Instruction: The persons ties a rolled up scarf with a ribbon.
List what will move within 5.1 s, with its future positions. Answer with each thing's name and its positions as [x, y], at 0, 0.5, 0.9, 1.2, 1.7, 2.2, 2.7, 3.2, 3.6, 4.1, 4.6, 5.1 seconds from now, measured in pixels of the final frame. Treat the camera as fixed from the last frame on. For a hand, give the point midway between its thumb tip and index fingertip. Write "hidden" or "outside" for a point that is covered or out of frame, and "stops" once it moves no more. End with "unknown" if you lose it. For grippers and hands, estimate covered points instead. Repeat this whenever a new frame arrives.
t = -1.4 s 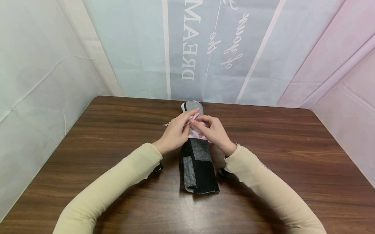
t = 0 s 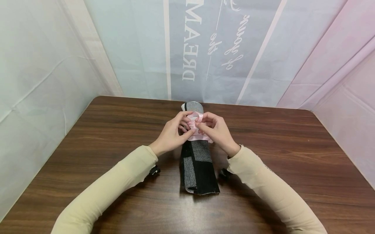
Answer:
left hand: [197, 122] [190, 127] [187, 129] [190, 127] [197, 130] [198, 128] [193, 131] [193, 129] [194, 127] [190, 123] [190, 122] [192, 119]
right hand: [200, 123] [202, 121] [205, 120] [205, 120] [204, 121] [203, 123] [203, 124] [202, 128] [202, 129] stops

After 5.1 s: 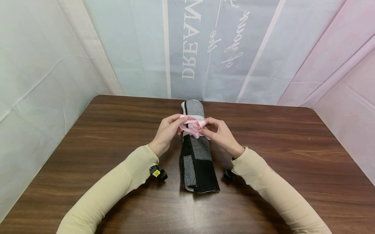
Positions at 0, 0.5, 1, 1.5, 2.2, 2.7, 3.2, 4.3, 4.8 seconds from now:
left hand: [192, 118] [186, 117] [181, 118] [175, 123] [166, 125] [161, 128] [154, 130] [137, 130] [132, 129]
right hand: [202, 130] [205, 129] [209, 129] [213, 129] [224, 129] [232, 129] [241, 129] [253, 130] [256, 130]

